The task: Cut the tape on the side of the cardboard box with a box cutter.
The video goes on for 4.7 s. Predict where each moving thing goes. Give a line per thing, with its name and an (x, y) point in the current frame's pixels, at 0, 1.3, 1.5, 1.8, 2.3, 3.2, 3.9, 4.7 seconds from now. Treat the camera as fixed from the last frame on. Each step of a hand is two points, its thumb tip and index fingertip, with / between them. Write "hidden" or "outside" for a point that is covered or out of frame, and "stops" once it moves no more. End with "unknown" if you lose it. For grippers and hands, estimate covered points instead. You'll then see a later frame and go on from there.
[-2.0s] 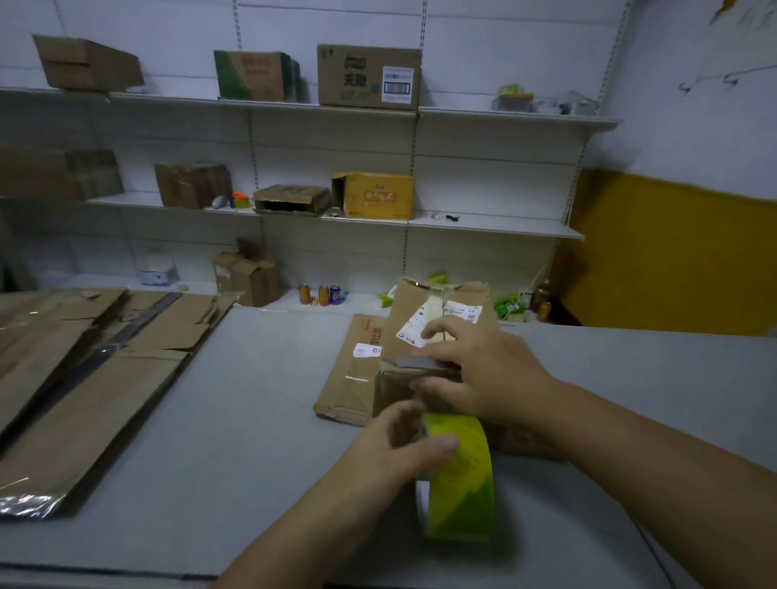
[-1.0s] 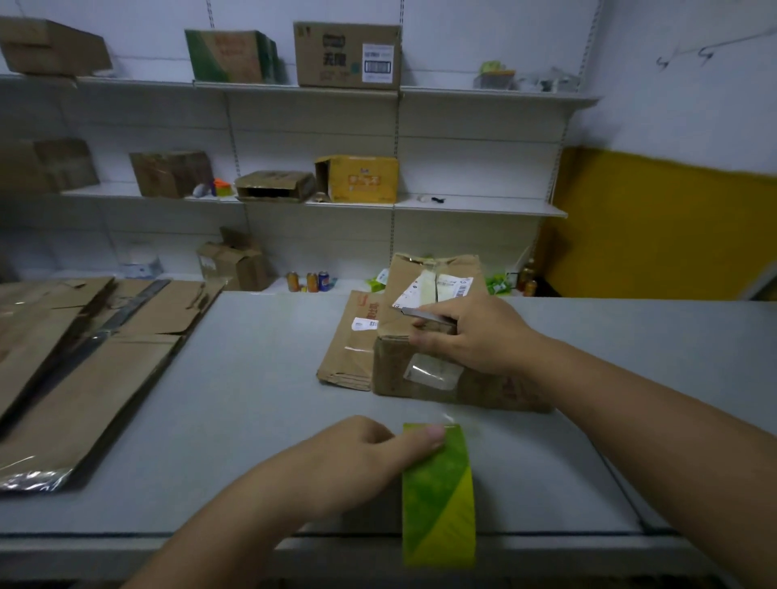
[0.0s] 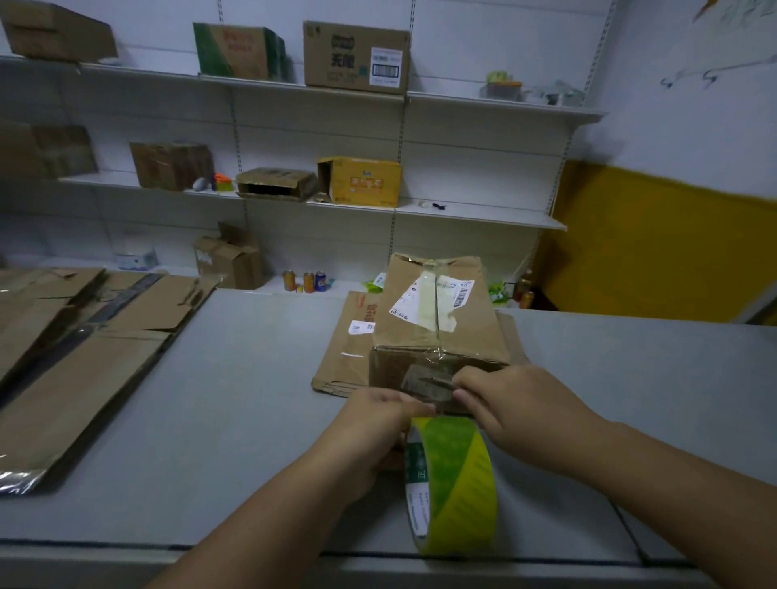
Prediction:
yellow-green tape roll: (452, 486) (454, 489) (455, 493) (458, 502) (492, 533) (565, 546) (632, 370) (585, 374)
slim metal box cutter: (439, 381) (431, 342) (429, 337) (586, 422) (644, 449) stops
left hand: (439, 408)/(439, 416) (429, 416)/(422, 426) (431, 414)/(431, 422) (429, 419)/(430, 412) (437, 407)/(441, 392) (435, 404)/(441, 412) (347, 316)/(351, 317) (364, 336)/(380, 328)
right hand: (454, 389)/(456, 390) (404, 356)/(414, 330) (411, 348)/(420, 326) (552, 420)/(550, 419) (434, 413)/(426, 385) (457, 424)/(463, 472) (642, 362)/(607, 355) (607, 359)/(584, 359)

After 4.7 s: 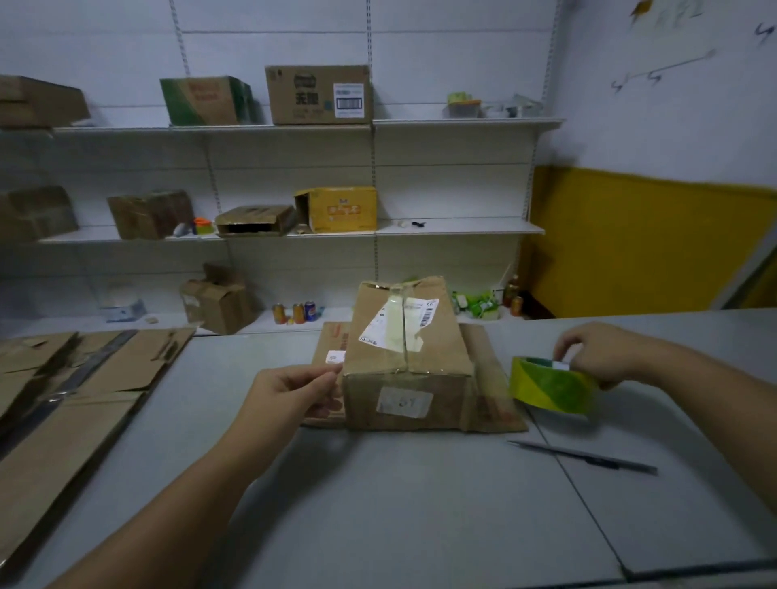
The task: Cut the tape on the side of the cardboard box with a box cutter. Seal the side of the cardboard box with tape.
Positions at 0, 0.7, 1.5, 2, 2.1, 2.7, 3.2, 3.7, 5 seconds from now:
yellow-green tape roll: (552, 386) (511, 416) (526, 413) (534, 490) (541, 493) (478, 512) stops
slim metal box cutter: (585, 458) (585, 458) (585, 458) (585, 458) (583, 458) (574, 460) (397, 440) (342, 500) (355, 413)
cardboard box with white shipping label: (408, 355) (397, 351) (397, 335) (289, 388) (287, 391) (293, 386) (281, 386) (266, 379) (272, 378)
small flattened carton with red print: (488, 381) (488, 381) (469, 353) (371, 452) (358, 432) stops
left hand: (332, 373)/(346, 364) (320, 361)/(335, 350) (461, 369)/(440, 366) (328, 451)/(332, 406) (323, 441)/(327, 400) (314, 425)/(324, 388) (314, 414)/(327, 397) (310, 408)/(327, 387) (309, 409)/(325, 384)
right hand: (578, 365)/(557, 368) (459, 381)/(453, 373) (446, 385)/(472, 396) (492, 455)/(517, 459) (531, 467)/(555, 473) (574, 454)/(587, 455) (428, 426)/(404, 413) (362, 452)/(347, 497) (337, 400)/(342, 397)

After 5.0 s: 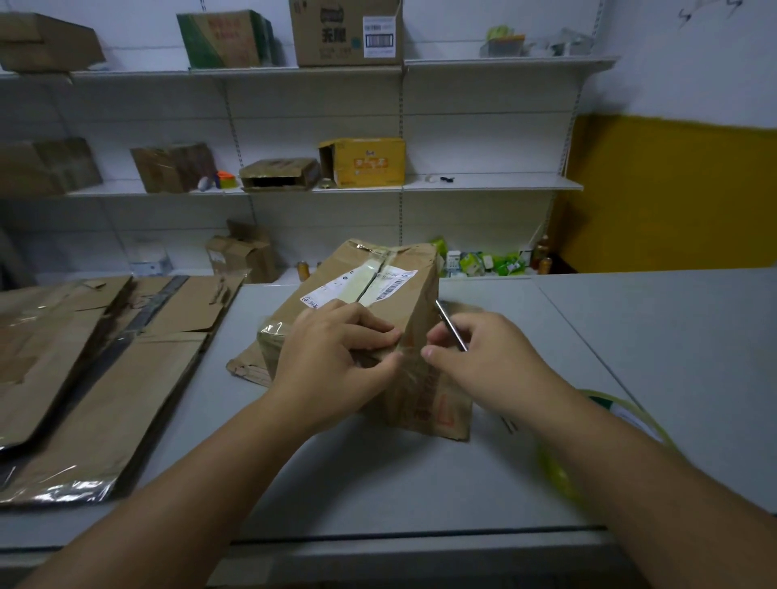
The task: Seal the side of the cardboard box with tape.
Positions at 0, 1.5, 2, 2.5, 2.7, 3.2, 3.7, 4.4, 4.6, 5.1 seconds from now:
slim metal box cutter: (464, 347) (485, 440) (447, 427) (448, 415) (469, 414) (448, 447) (466, 411) (462, 371) (513, 376) (529, 369)
cardboard box with white shipping label: (362, 313) (360, 313) (360, 315) (362, 315) (362, 316) (364, 315) (365, 318) (370, 313) (381, 315) (378, 309)
small flattened carton with red print: (431, 398) (431, 398) (431, 398) (431, 398) (431, 398) (431, 398) (431, 398) (431, 398) (458, 378) (457, 368)
left hand: (402, 345)/(407, 325) (415, 337)/(408, 332) (412, 338)/(407, 334) (413, 338)/(409, 330) (413, 340)/(409, 330) (410, 336)/(406, 336) (410, 336)/(407, 335) (408, 339)/(403, 335) (408, 335)/(405, 330) (420, 358)/(399, 322)
right hand: (417, 341)/(422, 338) (446, 390)/(452, 424) (427, 409)/(426, 429) (451, 429)/(453, 433) (464, 414)/(484, 440) (405, 405)/(401, 419) (459, 419)/(463, 448) (422, 368)/(440, 395) (472, 378)/(503, 403) (496, 361)/(493, 344)

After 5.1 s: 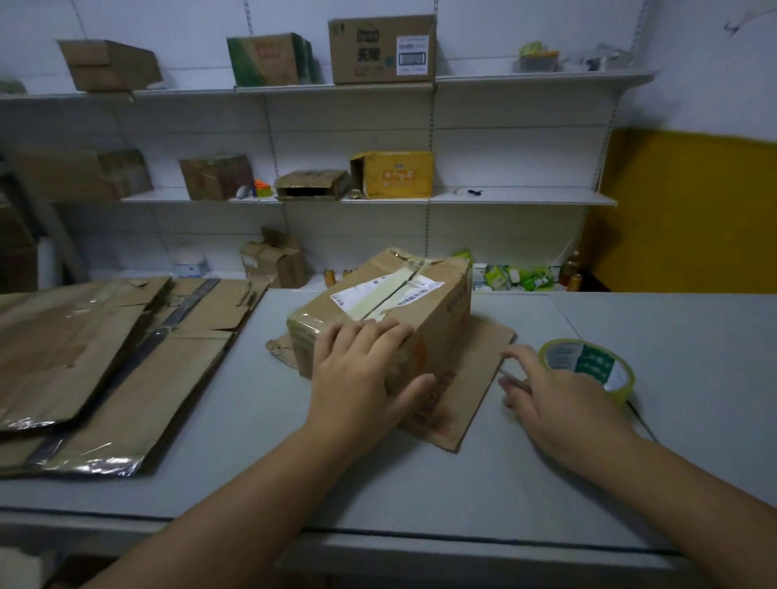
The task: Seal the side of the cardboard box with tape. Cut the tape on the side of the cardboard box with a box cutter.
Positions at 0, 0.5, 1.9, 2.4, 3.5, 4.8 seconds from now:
yellow-green tape roll: (588, 372) (588, 372) (588, 372) (588, 372) (588, 372) (648, 435)
slim metal box cutter: (517, 383) (491, 342) (496, 315) (513, 355) (707, 411) hidden
cardboard box with white shipping label: (386, 318) (394, 331) (392, 312) (364, 313) (368, 340) (368, 340)
small flattened carton with red print: (459, 379) (451, 414) (324, 393) (269, 399) stops
left hand: (424, 367)/(407, 331) (329, 294)/(330, 267) (333, 227)/(333, 214) (338, 289)/(348, 258) (544, 431)/(539, 399) (538, 414)/(532, 414)
right hand: (500, 375)/(499, 358) (470, 315)/(452, 294) (454, 256)/(462, 275) (444, 349)/(449, 304) (655, 368)/(664, 382) (618, 452)/(628, 435)

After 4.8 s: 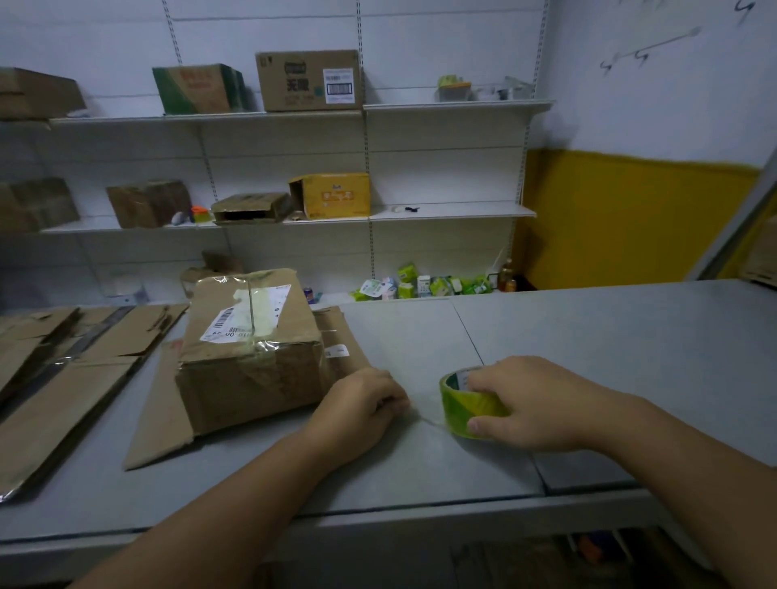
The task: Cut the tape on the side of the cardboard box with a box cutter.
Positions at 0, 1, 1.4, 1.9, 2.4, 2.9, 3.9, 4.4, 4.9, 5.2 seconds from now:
yellow-green tape roll: (476, 403) (341, 354) (384, 338) (371, 336) (347, 346) (347, 345) (431, 387) (433, 386) (427, 395) (427, 395)
slim metal box cutter: hidden (505, 371) (505, 371) (505, 371) (505, 371) (505, 371) (505, 371) (505, 371) (528, 379) (412, 350)
cardboard box with white shipping label: (250, 350) (250, 350) (250, 350) (252, 342) (267, 342) (265, 341) (245, 350) (248, 349) (249, 348) (241, 352)
left hand: (408, 399)/(408, 401) (175, 361)/(172, 366) (160, 353)/(156, 358) (179, 360)/(181, 365) (143, 346)/(163, 343) (246, 367)/(265, 329) (279, 359)/(295, 350) unknown
right hand: (457, 421)/(471, 407) (319, 352)/(364, 349) (351, 313)/(383, 333) (340, 334)/(371, 330) (319, 343)/(315, 336) (317, 342)/(329, 332) (411, 388)/(448, 380) (384, 406)/(415, 391) (543, 377)/(549, 384) (419, 353)/(416, 351)

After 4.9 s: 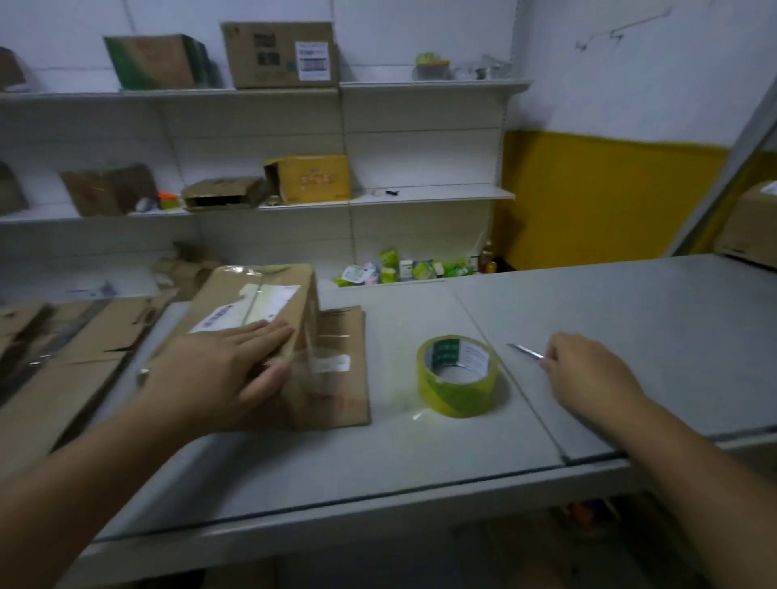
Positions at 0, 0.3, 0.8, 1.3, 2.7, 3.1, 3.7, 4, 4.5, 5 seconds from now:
slim metal box cutter: (537, 356) (435, 330) (320, 398) (319, 410) (327, 395) (347, 412) (367, 389) (380, 375) (375, 366) (374, 386)
left hand: (280, 372)/(284, 325) (283, 340)/(297, 322) (301, 340)/(292, 332) (300, 341)/(292, 329) (293, 343)/(295, 330) (290, 348)/(294, 329) (295, 347)/(294, 331) (294, 345)/(294, 331) (299, 359)/(293, 328) (324, 356)/(304, 307)
right hand: (550, 353)/(555, 360) (439, 334)/(435, 332) (326, 390)/(326, 326) (342, 424)/(321, 374) (342, 421)/(324, 399) (370, 447)/(364, 435) (343, 435)/(332, 421) (378, 381)/(353, 374) (382, 361)/(376, 343) (368, 387)/(375, 374)

